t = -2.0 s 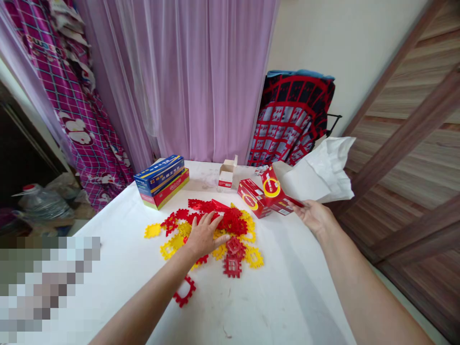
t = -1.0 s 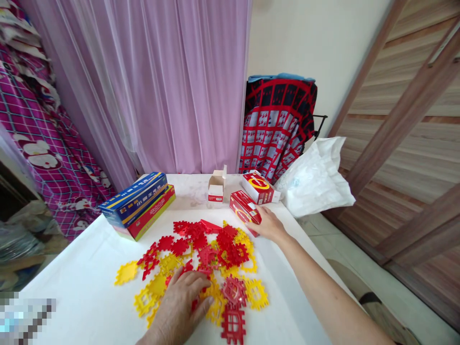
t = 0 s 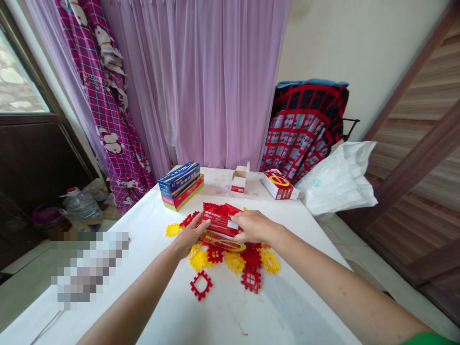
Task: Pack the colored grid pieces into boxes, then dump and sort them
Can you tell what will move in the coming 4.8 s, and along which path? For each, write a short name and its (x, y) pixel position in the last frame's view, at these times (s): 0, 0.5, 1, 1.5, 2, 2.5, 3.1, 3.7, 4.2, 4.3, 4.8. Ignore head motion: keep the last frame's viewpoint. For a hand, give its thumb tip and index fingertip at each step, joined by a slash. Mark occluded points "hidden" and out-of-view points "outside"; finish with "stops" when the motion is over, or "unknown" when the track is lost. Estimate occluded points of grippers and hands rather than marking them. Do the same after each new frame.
red carton with yellow ring logo and white interior: (222, 231) (219, 233) (228, 220) (222, 212) (223, 216) (229, 202) (229, 200) (229, 196) (280, 181) (281, 184) (257, 188)
pile of colored plastic grid pieces: (224, 251) (224, 251) (224, 251) (224, 251) (224, 251) (224, 251) (224, 251) (224, 251) (225, 242) (225, 238) (228, 239)
left hand: (210, 217)/(206, 212) (208, 221)/(204, 215) (212, 221)/(209, 206) (209, 218)/(201, 196) (211, 222)/(207, 209) (205, 199)/(201, 191) (211, 200)/(203, 206) (207, 201)/(204, 199) (224, 267)/(228, 245) (224, 260)/(226, 237) (230, 238)/(227, 220)
right hand: (237, 238)/(235, 230) (233, 219)/(226, 219) (236, 197)/(240, 201) (239, 215)/(230, 211) (243, 213)/(232, 209) (247, 197)/(241, 193) (251, 213)/(241, 208) (252, 215)/(238, 206) (297, 190)/(297, 188) (297, 190)/(295, 188) (277, 183)/(282, 178)

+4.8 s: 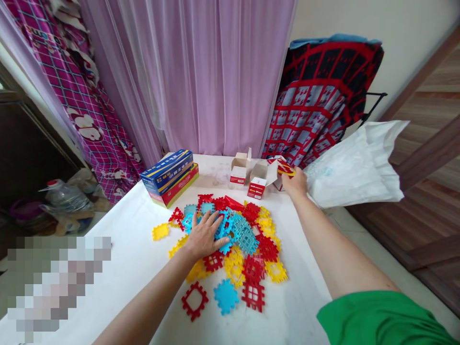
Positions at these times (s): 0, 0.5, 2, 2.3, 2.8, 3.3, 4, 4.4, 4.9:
long blue carton: (167, 171) (167, 171) (227, 236) (222, 237) (227, 231) (228, 226) (228, 194) (233, 190) (230, 200)
pile of colored plastic grid pieces: (226, 240) (220, 246) (231, 290) stops
left hand: (229, 239)/(224, 217) (211, 251)/(212, 223) (207, 255)/(199, 224) (205, 252)/(196, 223) (208, 249)/(196, 221) (199, 228)/(195, 216) (190, 199)/(188, 192) (204, 195)/(201, 180) (205, 193)/(199, 201)
right hand: (283, 173)/(289, 166) (244, 227)/(242, 215) (239, 240)/(229, 229) (233, 239)/(224, 228) (227, 205)/(221, 199) (235, 215)/(232, 193) (244, 181)/(245, 180) (252, 178)/(254, 176) (250, 190)/(246, 186)

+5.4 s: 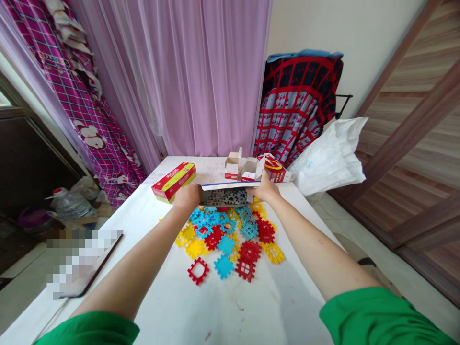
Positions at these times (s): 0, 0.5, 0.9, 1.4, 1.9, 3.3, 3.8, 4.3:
long blue carton: (226, 194) (227, 196) (227, 201) (225, 201) (223, 191) (279, 152) (268, 157) (269, 163)
pile of colored plastic grid pieces: (225, 234) (225, 234) (225, 234) (225, 234) (225, 234) (225, 234) (225, 234) (222, 208)
left hand: (198, 188)/(196, 191) (204, 200)/(200, 186) (205, 203)/(201, 192) (200, 210)/(197, 194) (195, 204)/(189, 188) unknown
right hand: (244, 190)/(259, 171) (245, 192)/(251, 189) (243, 199)/(248, 197) (248, 199)/(250, 195) (249, 194)/(254, 183) (284, 156)/(272, 154) (274, 162)/(260, 166) (257, 195)/(252, 187)

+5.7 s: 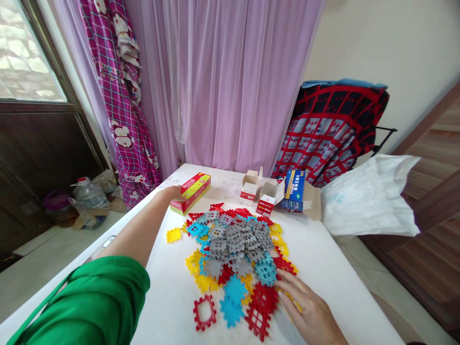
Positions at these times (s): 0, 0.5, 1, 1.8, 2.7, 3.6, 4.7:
long red and yellow carton: hidden (188, 190) (237, 221) (228, 225) (240, 228) (229, 200) (228, 185)
right hand: (281, 293)/(272, 284) (280, 302)/(270, 293) (270, 222)/(262, 211) (251, 228)/(240, 216) (248, 203)/(244, 199) (260, 190)/(255, 191) (279, 222)/(280, 202)

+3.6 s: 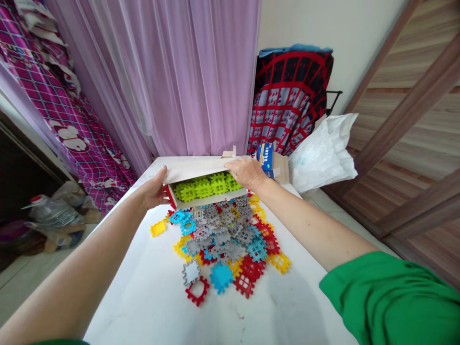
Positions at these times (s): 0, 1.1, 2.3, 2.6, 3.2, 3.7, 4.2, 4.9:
long red and yellow carton: (206, 184) (203, 169) (195, 166) stops
pile of colored plastic grid pieces: (224, 238) (224, 238) (218, 229) (211, 242) (204, 235) (211, 227) stops
left hand: (168, 165)/(176, 178) (173, 181)/(168, 172) (205, 224)/(201, 212) (211, 239)/(206, 217) (211, 276)/(215, 238) (208, 245)/(216, 234) (188, 205)/(184, 194) (207, 199)/(207, 195)
right hand: (231, 167)/(228, 170) (252, 192)/(250, 175) (218, 229)/(224, 211) (220, 210)/(220, 196) (230, 230)/(227, 207) (226, 189)/(224, 186) (199, 217)/(198, 204) (220, 203)/(221, 197)

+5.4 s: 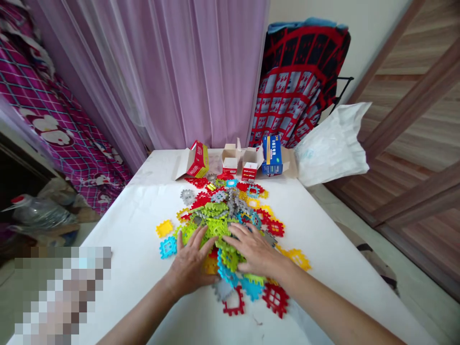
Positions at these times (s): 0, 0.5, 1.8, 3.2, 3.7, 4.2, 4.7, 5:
pile of colored plastic grid pieces: (226, 228) (228, 225) (221, 211) (224, 214) stops
lime green square grid piece: hidden hidden hidden hidden (241, 222) (257, 235) (281, 239) (282, 240)
left hand: (213, 278)/(216, 239) (210, 267)/(217, 244) (199, 268)/(184, 246) (209, 249)/(203, 231) (192, 248)/(190, 235) (187, 247)/(187, 237) (189, 246)/(188, 237) (191, 246)/(186, 234)
right hand: (238, 270)/(221, 240) (247, 204)/(243, 196) (244, 215)/(241, 210) (251, 228)/(244, 217) (247, 233)/(243, 230) (268, 236)/(261, 226) (291, 237)/(284, 231) (284, 221)/(283, 212)

